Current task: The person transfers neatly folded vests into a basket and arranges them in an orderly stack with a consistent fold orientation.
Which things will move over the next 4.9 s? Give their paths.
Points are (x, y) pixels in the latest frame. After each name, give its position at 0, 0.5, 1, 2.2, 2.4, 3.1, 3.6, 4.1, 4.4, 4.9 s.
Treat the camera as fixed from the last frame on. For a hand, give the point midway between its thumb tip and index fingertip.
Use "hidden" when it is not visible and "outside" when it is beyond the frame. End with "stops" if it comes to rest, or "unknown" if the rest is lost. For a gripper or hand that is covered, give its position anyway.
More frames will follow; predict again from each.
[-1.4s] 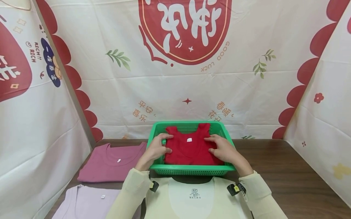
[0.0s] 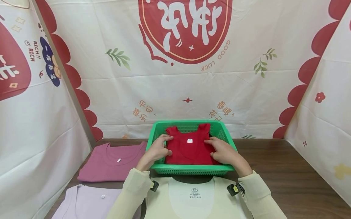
left hand: (179, 145) (178, 145) (179, 146) (180, 145) (181, 145) (182, 143) (183, 134) (190, 134) (189, 143) (169, 167)
right hand: (213, 148) (213, 148) (213, 149) (211, 149) (211, 150) (210, 147) (216, 139) (216, 142) (223, 154) (247, 178)

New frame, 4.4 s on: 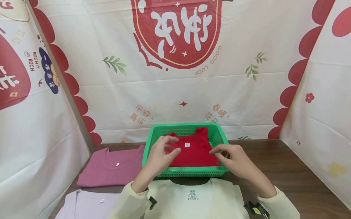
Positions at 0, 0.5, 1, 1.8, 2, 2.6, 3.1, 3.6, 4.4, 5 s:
cream folded vest: (192, 205) (192, 205) (192, 205) (193, 206) (194, 204) (194, 204) (195, 205) (195, 205) (200, 203) (200, 189)
left hand: (185, 145) (166, 169) (157, 196) (158, 199) (160, 193) (168, 199) (171, 205) (169, 207) (167, 201) (162, 179)
right hand: (218, 155) (242, 178) (245, 197) (239, 207) (239, 201) (237, 212) (236, 214) (232, 209) (245, 200) (246, 177)

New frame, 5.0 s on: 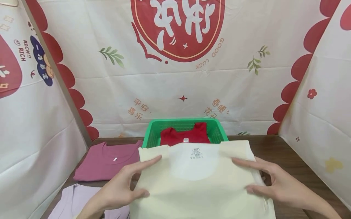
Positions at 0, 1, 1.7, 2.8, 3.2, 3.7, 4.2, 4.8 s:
cream folded vest: (199, 185) (192, 141) (189, 143) (187, 143) stops
left hand: (160, 175) (162, 122) (162, 129) (164, 131) stops
right hand: (245, 173) (228, 120) (222, 125) (219, 129) (219, 129) (218, 128) (217, 131) (217, 132)

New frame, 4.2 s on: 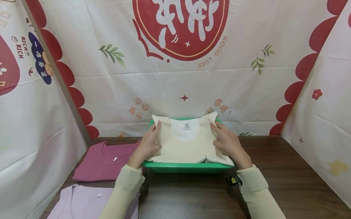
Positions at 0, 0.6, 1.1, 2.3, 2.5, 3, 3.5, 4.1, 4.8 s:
left hand: (165, 132) (164, 133) (166, 137) (167, 141) (166, 140) (163, 147) (165, 143) (183, 154) (176, 161)
right hand: (219, 131) (218, 132) (218, 132) (218, 137) (219, 137) (222, 139) (220, 140) (204, 155) (206, 160)

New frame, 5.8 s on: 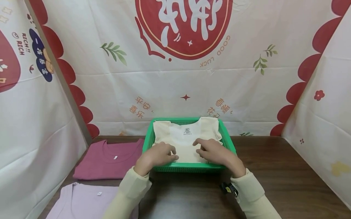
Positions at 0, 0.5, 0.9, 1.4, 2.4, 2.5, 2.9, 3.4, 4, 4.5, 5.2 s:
lavender folded vest: (89, 203) (89, 203) (89, 203) (89, 203) (89, 210) (90, 209) (92, 207) (93, 208) (97, 208) (102, 199) (167, 172)
left hand: (182, 159) (195, 157) (191, 156) (146, 165) unknown
right hand: (200, 149) (192, 147) (181, 166) (151, 197) (129, 216) (126, 218) (128, 215) (124, 215) (130, 204) (143, 183) (195, 151)

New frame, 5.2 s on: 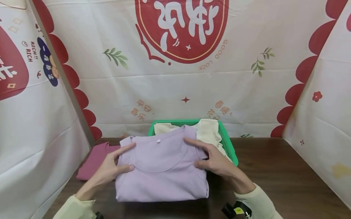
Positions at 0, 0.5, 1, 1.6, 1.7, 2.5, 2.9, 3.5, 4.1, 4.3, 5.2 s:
lavender folded vest: (162, 168) (183, 155) (188, 151) (188, 144) stops
left hand: (140, 156) (160, 143) (168, 139) (169, 135) (169, 133) (169, 134) (171, 137) stops
right hand: (194, 151) (214, 141) (220, 136) (221, 133) (221, 132) (218, 134) stops

